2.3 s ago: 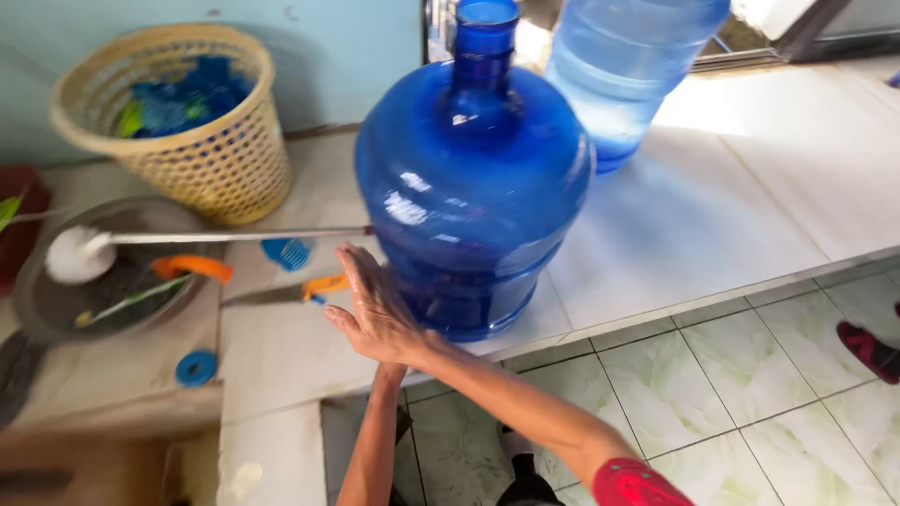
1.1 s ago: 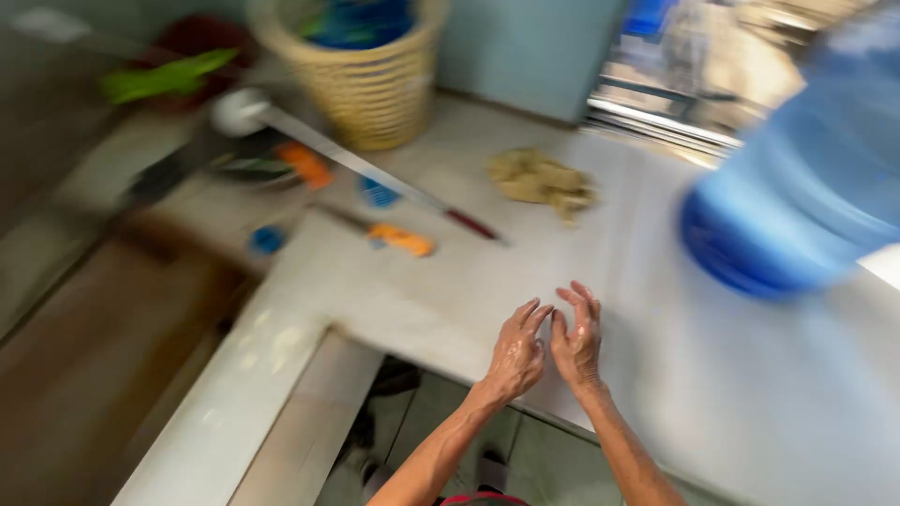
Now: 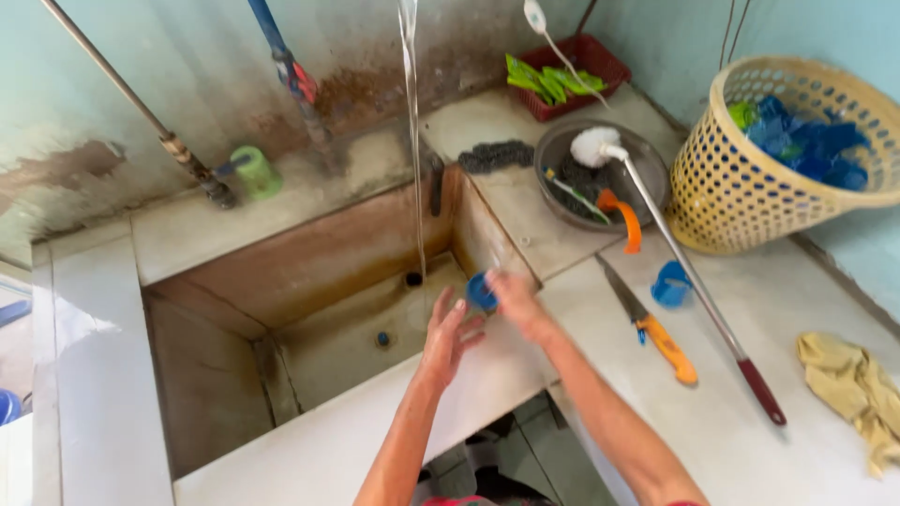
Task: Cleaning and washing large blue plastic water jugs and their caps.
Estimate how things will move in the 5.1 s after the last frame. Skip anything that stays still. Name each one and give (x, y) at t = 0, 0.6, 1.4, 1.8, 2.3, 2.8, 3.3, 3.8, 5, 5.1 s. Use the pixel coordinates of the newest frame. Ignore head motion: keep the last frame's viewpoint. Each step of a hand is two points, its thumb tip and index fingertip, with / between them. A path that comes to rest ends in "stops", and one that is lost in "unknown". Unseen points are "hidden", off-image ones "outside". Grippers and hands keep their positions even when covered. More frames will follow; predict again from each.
round blue jug cap: (482, 292) (409, 309) (322, 316) (317, 305) (343, 301) (339, 296) (331, 285) (362, 307) (371, 289) (374, 296)
white and green toothbrush: (578, 197) (564, 192) (345, 312) (334, 339) (344, 326) (344, 324) (347, 323) (362, 298) (389, 299) (389, 299)
left hand: (460, 308)/(454, 291) (386, 305)/(397, 285) (287, 310)/(320, 291) (281, 305)/(316, 287) (312, 291)/(346, 291) (304, 299)/(333, 276) (300, 295)/(315, 267) (332, 296)/(364, 299) (341, 285)/(374, 276) (346, 286)/(374, 275)
right hand: (489, 279)/(487, 294) (576, 199)/(579, 189) (379, 320)/(352, 307) (357, 340)/(342, 334) (384, 322)/(365, 320) (358, 330)/(347, 323) (350, 322)/(347, 314) (398, 302)/(374, 298) (425, 313)/(404, 303) (417, 300)/(402, 292)

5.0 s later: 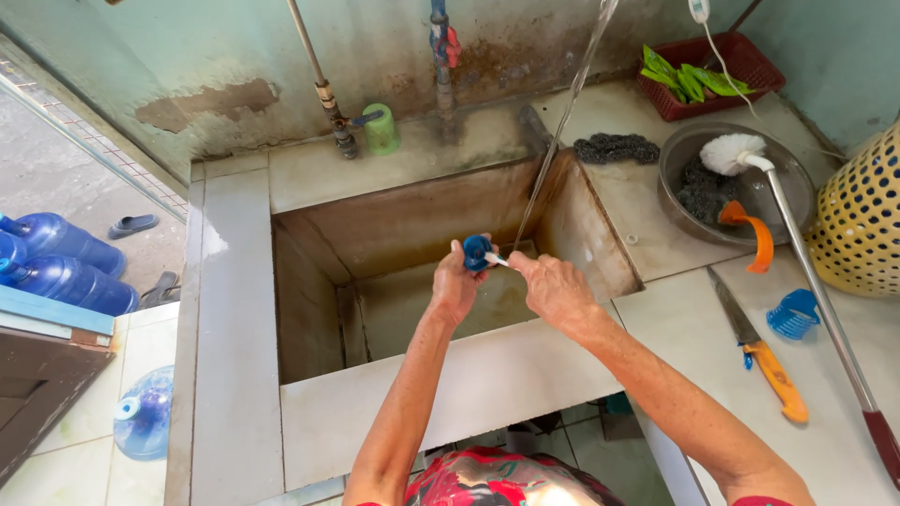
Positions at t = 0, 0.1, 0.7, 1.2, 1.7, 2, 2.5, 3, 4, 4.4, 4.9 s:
round blue jug cap: (477, 253) (479, 260) (469, 256) (473, 265) (477, 261) (473, 255) (489, 252) (519, 246) (521, 245) (533, 244) (532, 239)
white and green toothbrush: (505, 263) (506, 262) (498, 274) (478, 275) (483, 266) (499, 266) (514, 267) (520, 265) (536, 265) (549, 292) (538, 268)
left hand: (457, 242)/(486, 240) (463, 244)/(487, 239) (468, 256)/(466, 233) (454, 248)/(477, 237) (452, 247)/(476, 236) (447, 244)/(475, 234) (471, 233)/(496, 229) (510, 236)/(523, 238) (511, 229)/(529, 236) (520, 233)/(538, 221) (513, 215)/(537, 228)
right hand: (536, 283)/(516, 270) (531, 269)/(517, 259) (506, 285)/(500, 265) (493, 285)/(485, 269) (496, 286)/(485, 265) (504, 287)/(497, 264) (530, 293)/(521, 273) (548, 291)/(528, 266) (561, 291)/(544, 267) (547, 282)/(543, 277) (539, 285)/(537, 277)

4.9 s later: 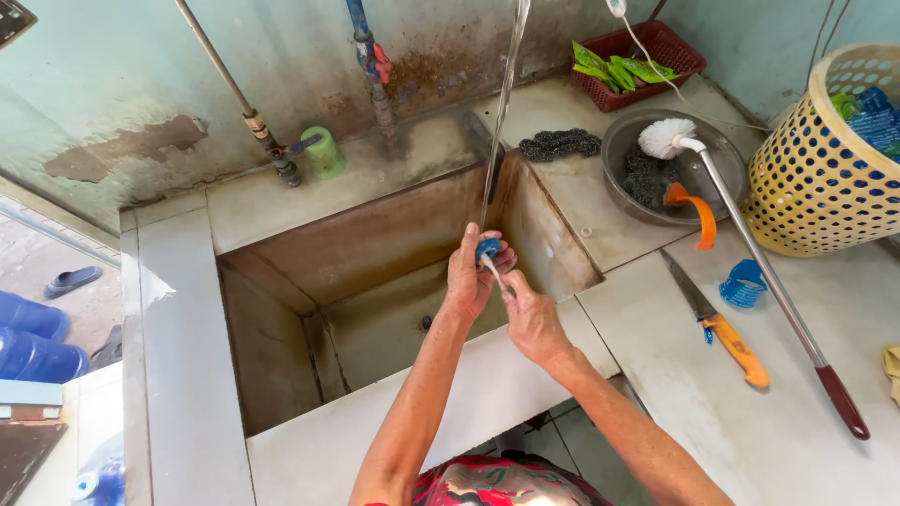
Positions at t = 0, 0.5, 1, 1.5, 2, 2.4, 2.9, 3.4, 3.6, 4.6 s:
round blue jug cap: (488, 250) (480, 244) (491, 253) (495, 254) (484, 254) (488, 255) (481, 255) (464, 252) stops
white and green toothbrush: (498, 278) (497, 279) (497, 276) (505, 284) (519, 269) (514, 268) (506, 267) (503, 273) (497, 270) (497, 289)
left hand: (466, 228)/(492, 237) (454, 221)/(489, 231) (478, 233)/(497, 245) (481, 235)/(502, 236) (476, 245)/(491, 244) (476, 245)/(490, 244) (472, 241)/(489, 241) (431, 226)/(466, 242) (439, 228)/(469, 250) (435, 238)/(466, 252)
right hand: (501, 296)/(498, 287) (509, 292)/(503, 283) (516, 294)/(504, 279) (514, 302)/(512, 293) (527, 285)/(525, 275) (520, 286)/(520, 277) (516, 281)/(514, 272) (513, 289)/(512, 280) (505, 285)/(503, 276) (502, 307)/(504, 303)

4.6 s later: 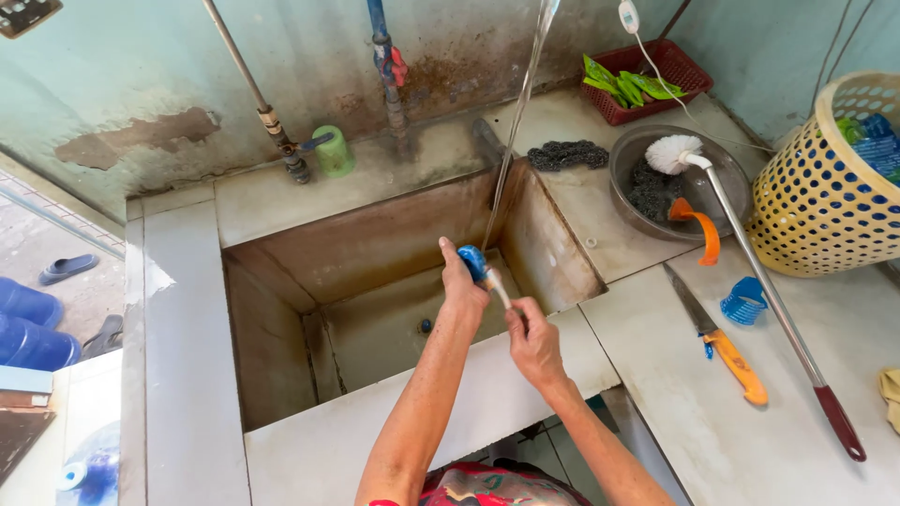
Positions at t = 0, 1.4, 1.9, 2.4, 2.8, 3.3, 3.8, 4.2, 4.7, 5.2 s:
round blue jug cap: (472, 263) (487, 258) (482, 248) (492, 245) (493, 249) (491, 255) (499, 244) (510, 226) (493, 231) (482, 227)
white and green toothbrush: (503, 294) (510, 268) (529, 258) (525, 239) (517, 268) (505, 277) (505, 262) (658, 187) (677, 206) (677, 206)
left hand: (442, 242)/(471, 256) (470, 248)/(480, 250) (475, 242)/(492, 239) (473, 230)/(502, 236) (470, 224)/(506, 245) (478, 233)/(502, 250) (488, 218)/(513, 243) (504, 216)/(509, 206) (481, 227)/(488, 215) (472, 225)/(477, 213)
right hand: (508, 311)/(510, 308) (514, 284)/(512, 286) (507, 273)/(514, 266) (529, 260)/(521, 245) (532, 278)/(528, 272) (532, 288)/(521, 281) (531, 271)/(520, 268) (663, 199)/(663, 189) (542, 210)/(541, 208) (492, 229)/(492, 222)

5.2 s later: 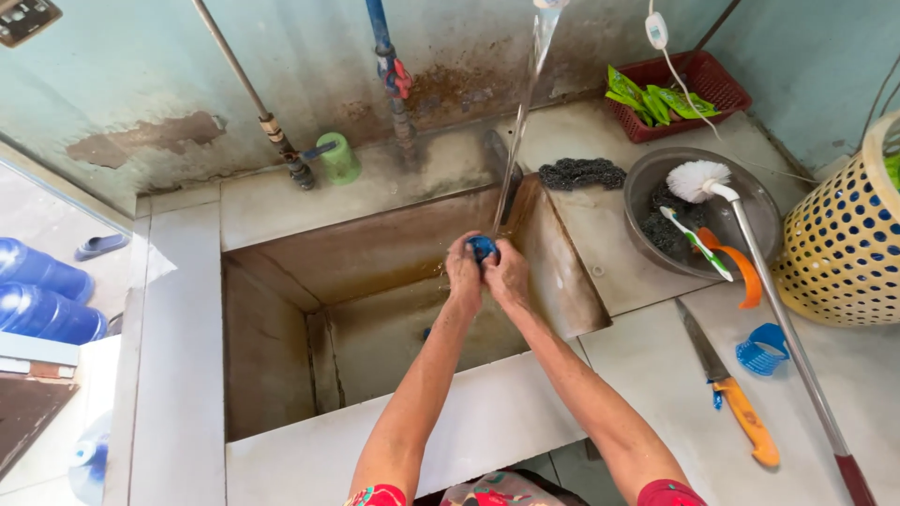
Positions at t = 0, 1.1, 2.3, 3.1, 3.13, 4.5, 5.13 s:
round blue jug cap: (482, 250) (472, 271) (478, 268) (475, 278) (475, 278) (417, 297) (414, 286)
small translucent cap plug: hidden (485, 244) (491, 247) hidden hidden (498, 253) (458, 297)
left hand: (472, 248)/(479, 235) (467, 246)/(472, 242) (493, 252)/(486, 251) (482, 250)/(490, 249) (480, 248)/(489, 248) (408, 280)/(414, 272) (405, 286)/(406, 266)
right hand: (491, 255)/(492, 247) (494, 239)/(483, 232) (497, 235)/(494, 248) (491, 251)/(495, 244) (491, 251)/(496, 248) (497, 247)/(493, 245) (461, 294)/(455, 291)

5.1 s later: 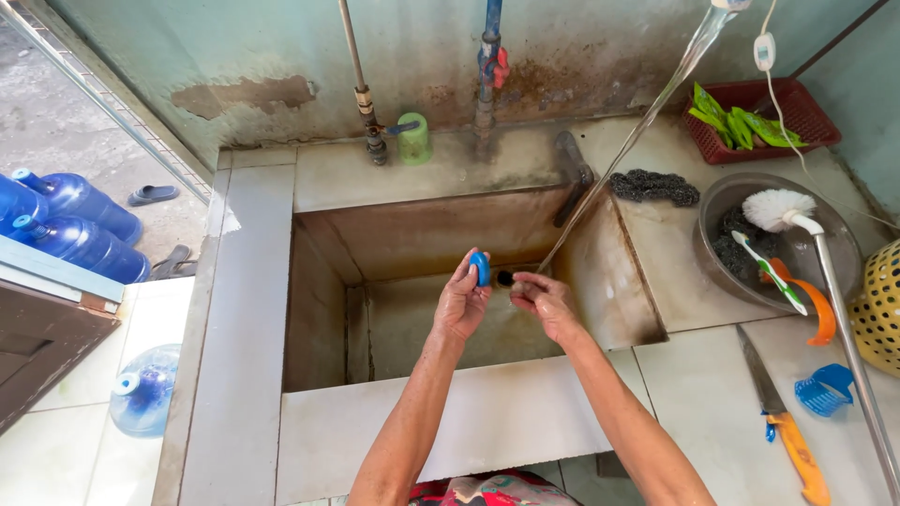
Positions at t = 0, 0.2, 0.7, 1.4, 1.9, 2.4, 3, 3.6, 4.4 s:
round blue jug cap: (480, 268) (481, 269) (526, 285) (614, 347) (658, 381) (666, 392) (706, 414) outside hidden
small translucent cap plug: (517, 287) (518, 281) (565, 302) (621, 357) (664, 393) (685, 405) (708, 418) hidden hidden
left hand: (473, 267)/(474, 248) (475, 269)/(477, 254) (518, 291)/(513, 280) (607, 357)/(607, 343) (646, 387)/(649, 370) (661, 401)/(657, 384) (703, 418)/(701, 405) outside outside
right hand: (522, 284)/(516, 280) (528, 280)/(524, 270) (562, 311)/(567, 300) (629, 359)/(629, 356) (671, 394)/(687, 385) (669, 400)/(681, 392) (707, 429)/(719, 418) outside unknown

